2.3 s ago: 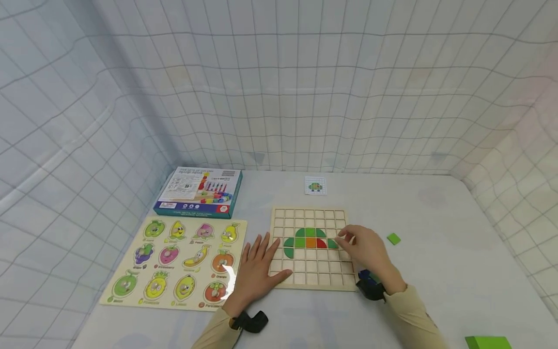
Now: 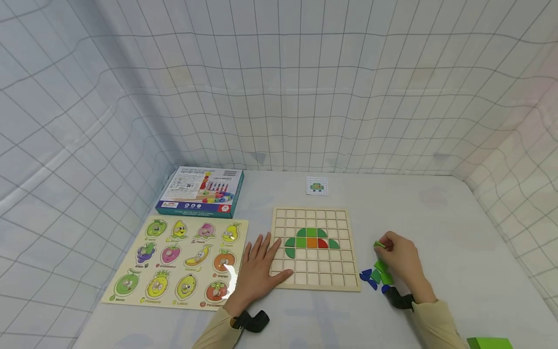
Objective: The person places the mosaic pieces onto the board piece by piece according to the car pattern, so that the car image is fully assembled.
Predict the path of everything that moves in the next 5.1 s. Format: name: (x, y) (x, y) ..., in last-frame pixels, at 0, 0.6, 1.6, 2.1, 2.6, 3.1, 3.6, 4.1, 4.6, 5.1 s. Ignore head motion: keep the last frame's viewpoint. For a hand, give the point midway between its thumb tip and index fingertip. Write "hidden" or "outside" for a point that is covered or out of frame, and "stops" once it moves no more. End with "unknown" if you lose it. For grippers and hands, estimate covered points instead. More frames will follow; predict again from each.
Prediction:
light green square tile: (380, 245) (338, 250) (300, 252) stops
right hand: (369, 247) (329, 255) (293, 252) (293, 252) (294, 255) (307, 252) (351, 249) (366, 262) stops

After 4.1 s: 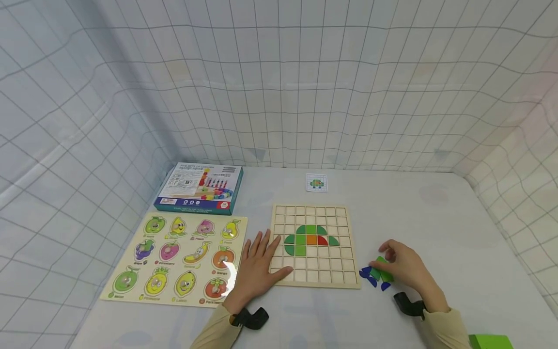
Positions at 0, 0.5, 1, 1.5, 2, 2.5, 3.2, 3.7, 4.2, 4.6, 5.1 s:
light green square tile: (381, 261) (382, 260) (383, 259) (374, 252) (335, 246) (312, 249) stops
right hand: (366, 259) (369, 262) (369, 260) (361, 253) (325, 248) (304, 249) (304, 248) (304, 249) (308, 251) (340, 248) (371, 269)

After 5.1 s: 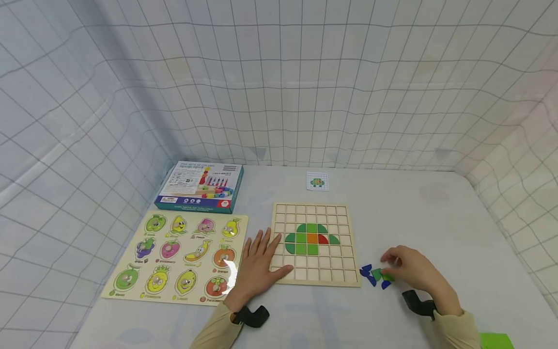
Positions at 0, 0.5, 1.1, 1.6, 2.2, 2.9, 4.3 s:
light green square tile: (387, 275) (388, 273) (388, 273) (388, 274) (390, 276) (389, 270) (352, 243)
right hand: (371, 268) (374, 275) (375, 275) (373, 275) (380, 277) (378, 271) (340, 246)

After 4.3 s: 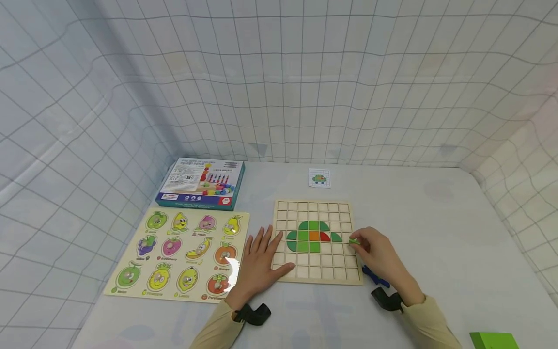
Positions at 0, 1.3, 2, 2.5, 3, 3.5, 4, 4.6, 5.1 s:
light green square tile: (354, 241) (325, 247) stops
right hand: (343, 244) (317, 246) (318, 250) (328, 249) (366, 252) (364, 272) (367, 271) (373, 267) (373, 269)

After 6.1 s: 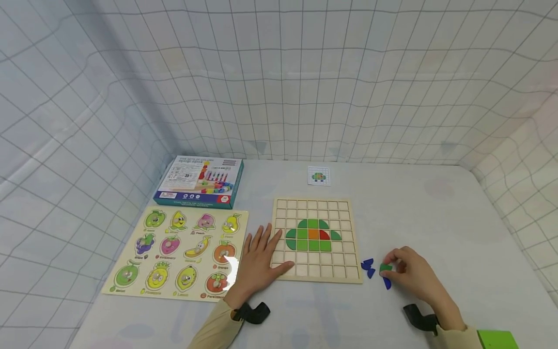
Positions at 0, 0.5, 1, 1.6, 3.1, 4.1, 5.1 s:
dark green quarter-circle tile: (385, 268) (386, 269) (381, 252) (351, 245) (335, 246) stops
right hand: (374, 269) (375, 269) (368, 254) (342, 247) (328, 244) (329, 247) (373, 289)

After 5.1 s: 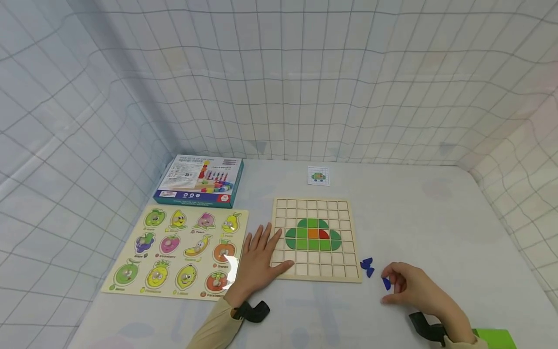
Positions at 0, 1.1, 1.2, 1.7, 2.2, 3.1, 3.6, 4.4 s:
blue semicircle tile: (386, 283) (385, 283) (385, 283) (385, 284) (384, 284) (346, 265) (311, 254) (300, 253)
right hand: (372, 288) (374, 285) (374, 285) (375, 285) (374, 285) (333, 267) (301, 256) (290, 255)

